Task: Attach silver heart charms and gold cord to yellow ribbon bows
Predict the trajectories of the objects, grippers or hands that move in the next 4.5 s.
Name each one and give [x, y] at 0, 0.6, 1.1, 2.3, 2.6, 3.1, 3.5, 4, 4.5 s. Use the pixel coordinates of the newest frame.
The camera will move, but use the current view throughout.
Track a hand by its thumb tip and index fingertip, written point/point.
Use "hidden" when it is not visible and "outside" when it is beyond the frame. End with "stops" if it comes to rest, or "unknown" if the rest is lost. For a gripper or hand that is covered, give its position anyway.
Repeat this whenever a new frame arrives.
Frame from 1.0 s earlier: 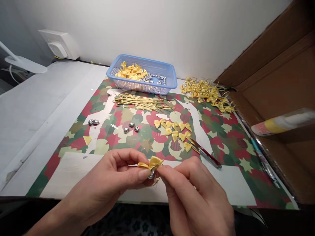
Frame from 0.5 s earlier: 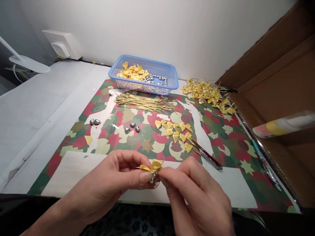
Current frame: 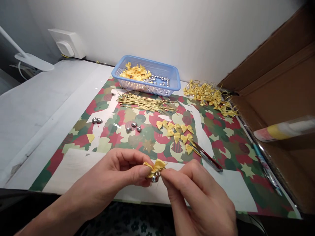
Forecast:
yellow ribbon bow with silver charm and gold cord loop: [156, 169] [157, 167] [157, 166] [157, 165] [157, 171] [168, 188] [163, 189] [164, 181] [161, 179]
left hand: [155, 166]/[154, 171] [157, 164]/[155, 173] [159, 163]/[158, 172] [160, 160]/[155, 172] [161, 166]/[159, 178] [168, 182]/[162, 196] [169, 183]/[158, 192] [165, 171]/[160, 188] [165, 167]/[166, 176]
right hand: [172, 177]/[162, 178] [173, 179]/[160, 171] [169, 173]/[161, 177] [172, 160]/[167, 161] [159, 152]/[163, 167] [148, 94]/[151, 102] [169, 105]/[171, 105] [174, 172]/[168, 179] [165, 167]/[170, 187]

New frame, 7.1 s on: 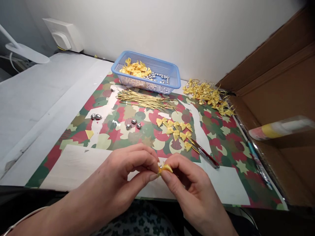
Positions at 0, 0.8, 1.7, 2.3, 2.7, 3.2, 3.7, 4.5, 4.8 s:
yellow ribbon bow with silver charm and gold cord loop: [163, 169] [163, 165] [162, 163] [159, 161] [159, 160] [160, 160] [159, 162] [160, 163] [160, 165]
left hand: [153, 169]/[159, 181] [158, 168]/[158, 176] [157, 165]/[158, 172] [156, 158]/[154, 165] [156, 158]/[156, 166] [157, 158]/[157, 166] [157, 160]/[155, 166] [159, 163]/[156, 169] [159, 167]/[155, 171]

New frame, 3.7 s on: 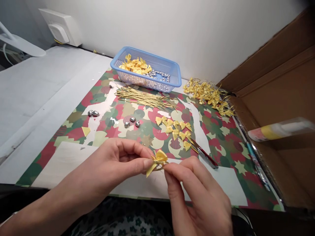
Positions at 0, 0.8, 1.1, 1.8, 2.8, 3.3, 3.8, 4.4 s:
yellow ribbon bow with silver charm and gold cord loop: [158, 161] [158, 162] [158, 164] [159, 166] [157, 161] [155, 156] [154, 153] [155, 171]
left hand: [156, 160]/[153, 166] [158, 163]/[155, 169] [157, 167]/[153, 171] [158, 166]/[153, 170] [157, 161]/[154, 166] [152, 158]/[153, 162] [146, 152]/[147, 159] [141, 167]/[144, 179]
right hand: [176, 173]/[164, 170] [170, 169]/[160, 175] [168, 167]/[160, 176] [168, 170]/[155, 171] [169, 166]/[170, 153] [159, 177]/[142, 178] unknown

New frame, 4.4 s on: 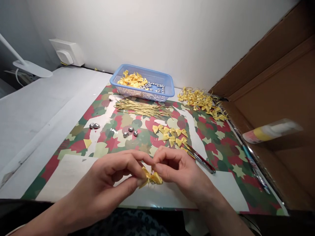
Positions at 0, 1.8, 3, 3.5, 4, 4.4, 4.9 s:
yellow ribbon bow with silver charm and gold cord loop: [152, 178] [152, 166] [152, 165] [144, 153] [147, 168] [151, 168] [152, 163]
left hand: [139, 175]/[142, 186] [147, 162]/[147, 167] [146, 163]/[147, 165] [141, 154]/[144, 153] [144, 165]/[144, 167] [150, 171]/[153, 156] [145, 168]/[145, 147]
right hand: [149, 167]/[155, 173] [178, 189]/[171, 173] [162, 156]/[156, 164] [170, 214]/outside [193, 172]/[181, 167] [156, 165]/[154, 178] [163, 157]/[166, 181]

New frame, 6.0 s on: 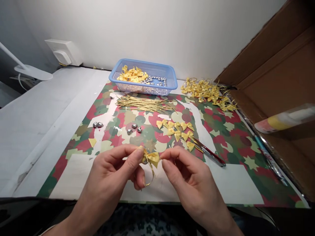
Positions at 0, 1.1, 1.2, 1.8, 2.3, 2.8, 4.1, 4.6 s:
yellow ribbon bow with silver charm and gold cord loop: [150, 161] [152, 159] [153, 159] [150, 156] [156, 169] [156, 167] [152, 177] [137, 175]
left hand: [144, 146]/[147, 162] [149, 147]/[151, 162] [150, 148]/[153, 165] [146, 149]/[147, 150] [153, 164]/[156, 169] [151, 165]/[155, 171] [148, 149]/[140, 184] [141, 141]/[158, 153]
right hand: [164, 157]/[160, 164] [161, 170]/[164, 167] [164, 167]/[158, 167] [171, 165]/[163, 157] [167, 154]/[163, 168] [159, 164]/[160, 171] [164, 151]/[162, 178] [164, 151]/[158, 166]

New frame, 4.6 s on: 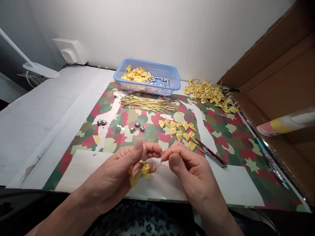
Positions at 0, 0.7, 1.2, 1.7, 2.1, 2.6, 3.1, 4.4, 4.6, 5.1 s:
yellow ribbon bow with silver charm and gold cord loop: [141, 171] [156, 159] [155, 159] [154, 162] [155, 164] [157, 174] [154, 168] [154, 176] [154, 176] [153, 187]
sewing needle with thread: [159, 164] hidden hidden hidden hidden [159, 158] [166, 158] hidden hidden hidden
left hand: [146, 139]/[162, 151] [156, 155]/[158, 145] [152, 157]/[158, 154] [151, 164]/[160, 158] [149, 164]/[158, 159] [153, 169]/[162, 171] [151, 166]/[158, 161] [160, 171]/[158, 175] [159, 174]/[155, 176] [163, 190]/[157, 184]
right hand: [168, 149]/[161, 164] [160, 153]/[160, 168] [167, 161]/[163, 160] [170, 161]/[160, 157] [163, 166]/[157, 163] [170, 153]/[163, 162] [175, 155]/[168, 159] [181, 170]/[160, 176] [171, 170]/[159, 180] [169, 189]/[158, 188]

